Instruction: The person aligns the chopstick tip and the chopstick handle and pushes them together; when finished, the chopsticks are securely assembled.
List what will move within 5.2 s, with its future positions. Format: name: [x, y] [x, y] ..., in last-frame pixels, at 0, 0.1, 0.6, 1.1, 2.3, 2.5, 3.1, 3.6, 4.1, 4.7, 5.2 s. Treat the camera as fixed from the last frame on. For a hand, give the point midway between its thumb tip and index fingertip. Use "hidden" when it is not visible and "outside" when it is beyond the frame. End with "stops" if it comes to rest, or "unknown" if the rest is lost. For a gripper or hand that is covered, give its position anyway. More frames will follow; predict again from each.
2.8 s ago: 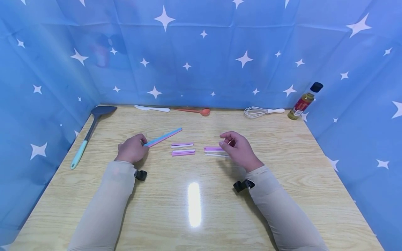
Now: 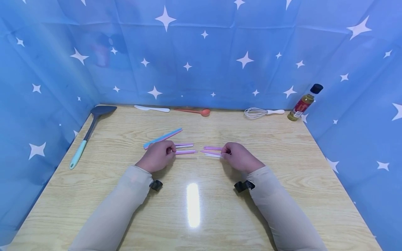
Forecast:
pink chopstick handle: [186, 151] [187, 151] [187, 151] [187, 150] [186, 147] [185, 146] [185, 146] [167, 139] [161, 144] stops
pink chopstick tip: [212, 152] [212, 152] [211, 152] [211, 151] [208, 147] [208, 146] [207, 145] [190, 134] [179, 136] [175, 135] [175, 135]
left hand: [180, 154] [180, 153] [180, 153] [180, 152] [181, 147] [180, 146] [179, 146] [163, 140] [155, 149] [151, 150] [173, 150]
right hand: [229, 156] [228, 156] [228, 156] [227, 155] [224, 148] [224, 148] [223, 145] [223, 143] [223, 143] [224, 145] [228, 150]

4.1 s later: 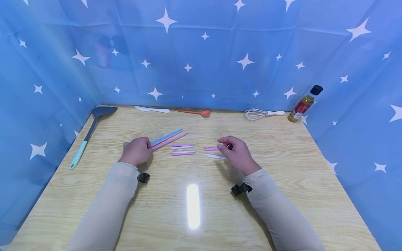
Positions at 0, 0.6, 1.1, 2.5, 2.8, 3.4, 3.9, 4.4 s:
left hand: [156, 149] [151, 151] [173, 151] [178, 160] [177, 161] [177, 160] [177, 161] [180, 156]
right hand: [223, 144] [224, 146] [228, 151] [231, 155] [232, 155] [230, 157] [230, 158] [229, 155]

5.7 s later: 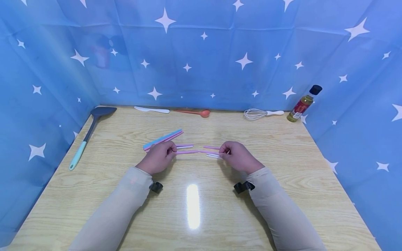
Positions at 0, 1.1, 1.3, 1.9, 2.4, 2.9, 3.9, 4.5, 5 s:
pink chopstick handle: [187, 153] [187, 150] [187, 149] [186, 147] [183, 146] [158, 134] [154, 140] [156, 141] hidden
pink chopstick tip: [210, 153] [209, 151] [208, 149] [207, 147] [205, 147] [180, 130] [173, 131] stops
left hand: [181, 153] [182, 150] [182, 149] [182, 147] [179, 146] [155, 136] [152, 142] [156, 146] [170, 145]
right hand: [225, 156] [225, 152] [224, 150] [221, 148] [220, 148] [221, 145] [221, 146] [226, 145] [232, 149]

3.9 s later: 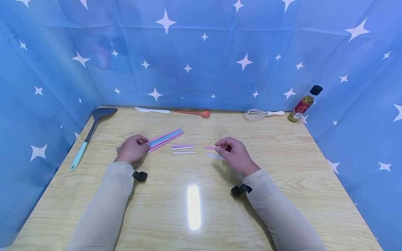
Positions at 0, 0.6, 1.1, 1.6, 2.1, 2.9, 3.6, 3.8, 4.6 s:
left hand: [153, 143] [157, 146] [170, 145] [177, 148] [179, 150] [179, 153] stops
right hand: [221, 147] [226, 146] [232, 150] [232, 152] [233, 152] [231, 152] [225, 154] [226, 155] [229, 157]

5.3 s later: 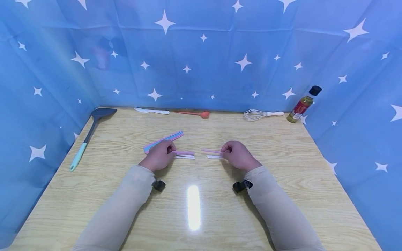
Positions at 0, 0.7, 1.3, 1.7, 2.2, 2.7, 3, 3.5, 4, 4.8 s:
pink chopstick handle: [183, 151] [187, 148] [189, 150] [188, 149] [187, 148] [172, 140] [155, 136] [155, 139] stops
pink chopstick tip: [212, 151] [209, 150] [209, 151] [209, 149] [207, 149] [194, 140] [177, 132] [174, 133] stops
left hand: [180, 153] [182, 150] [183, 151] [184, 150] [183, 148] [169, 141] [155, 137] [150, 141] [149, 144] [180, 156]
right hand: [226, 154] [224, 153] [225, 153] [224, 151] [222, 151] [223, 145] [224, 145] [223, 146] [224, 148] [228, 159]

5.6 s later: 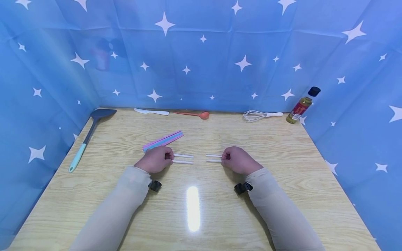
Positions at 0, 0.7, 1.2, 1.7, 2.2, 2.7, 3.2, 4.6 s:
white chopstick handle: [183, 162] [187, 155] [188, 156] [187, 153] [187, 154] [187, 152] [187, 148] [153, 136]
white chopstick tip: [215, 161] [208, 155] [208, 156] [207, 154] [207, 155] [207, 154] [207, 149] [172, 130]
left hand: [177, 161] [182, 156] [182, 157] [182, 154] [182, 154] [183, 152] [183, 148] [149, 138]
right hand: [228, 162] [223, 158] [222, 159] [221, 158] [222, 159] [222, 156] [221, 151] [224, 147]

